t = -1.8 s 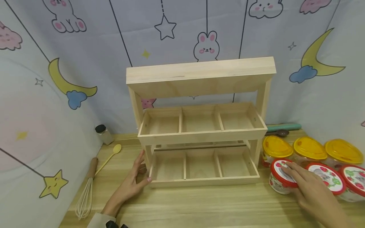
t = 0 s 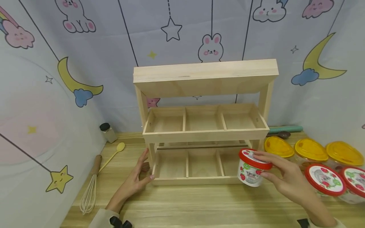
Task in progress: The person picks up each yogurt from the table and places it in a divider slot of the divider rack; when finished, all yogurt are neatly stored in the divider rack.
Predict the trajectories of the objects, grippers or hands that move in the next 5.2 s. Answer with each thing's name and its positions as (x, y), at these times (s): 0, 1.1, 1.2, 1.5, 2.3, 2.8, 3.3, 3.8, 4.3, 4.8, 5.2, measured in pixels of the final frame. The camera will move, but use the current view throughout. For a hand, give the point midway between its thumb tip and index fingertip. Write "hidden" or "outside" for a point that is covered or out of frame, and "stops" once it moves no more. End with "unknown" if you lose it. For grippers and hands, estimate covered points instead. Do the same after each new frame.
red-lidded yogurt cup: (253, 167) (214, 160) (212, 161) (203, 160) (186, 161) (178, 161) (175, 159) (173, 163) stops
right hand: (253, 165) (213, 160) (211, 159) (203, 159) (187, 160) (179, 159) (176, 159) (177, 165) (176, 172) (174, 166) (177, 164)

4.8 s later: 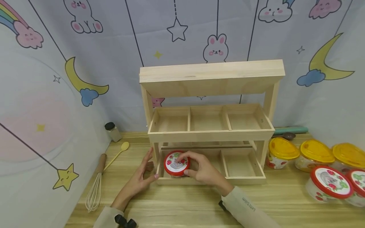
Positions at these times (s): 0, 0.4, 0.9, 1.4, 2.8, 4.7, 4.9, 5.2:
right hand: (178, 166) (181, 163) (200, 162) (225, 161) (294, 166) (320, 178) unknown

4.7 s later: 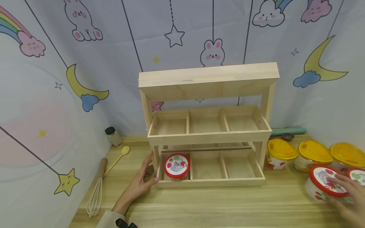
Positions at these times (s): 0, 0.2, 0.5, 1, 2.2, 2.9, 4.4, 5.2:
red-lidded yogurt cup: (326, 184) (326, 183) (325, 183) (323, 185) (305, 179) (278, 173) (237, 167) (220, 162)

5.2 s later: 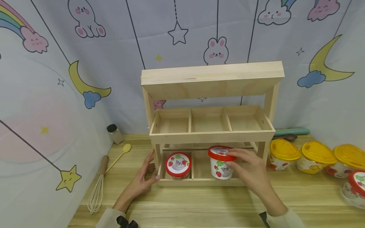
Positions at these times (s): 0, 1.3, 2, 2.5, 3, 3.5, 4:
red-lidded yogurt cup: (222, 162) (207, 164) stops
right hand: (223, 158) (210, 168) (210, 174) (218, 171) (241, 171) (268, 171) (302, 171)

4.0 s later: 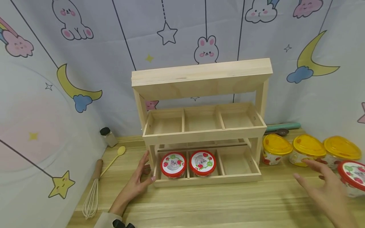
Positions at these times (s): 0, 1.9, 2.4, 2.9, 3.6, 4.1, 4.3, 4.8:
red-lidded yogurt cup: (352, 178) hidden hidden (334, 168) (293, 162) (269, 161) (261, 161) (246, 157)

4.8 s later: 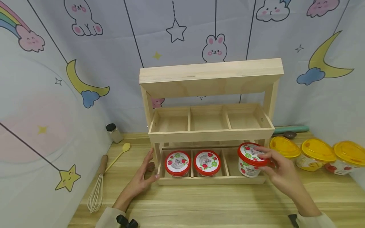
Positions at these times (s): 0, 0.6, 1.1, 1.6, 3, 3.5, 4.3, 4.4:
red-lidded yogurt cup: (252, 159) (242, 161) (245, 162) stops
yellow-lidded yogurt cup: (285, 149) (285, 149) (285, 149) (285, 149) (281, 151) (284, 148) (292, 136) (293, 133)
right hand: (254, 162) (246, 165) (251, 170) (254, 165) (283, 153) (288, 147) (300, 135) (300, 130)

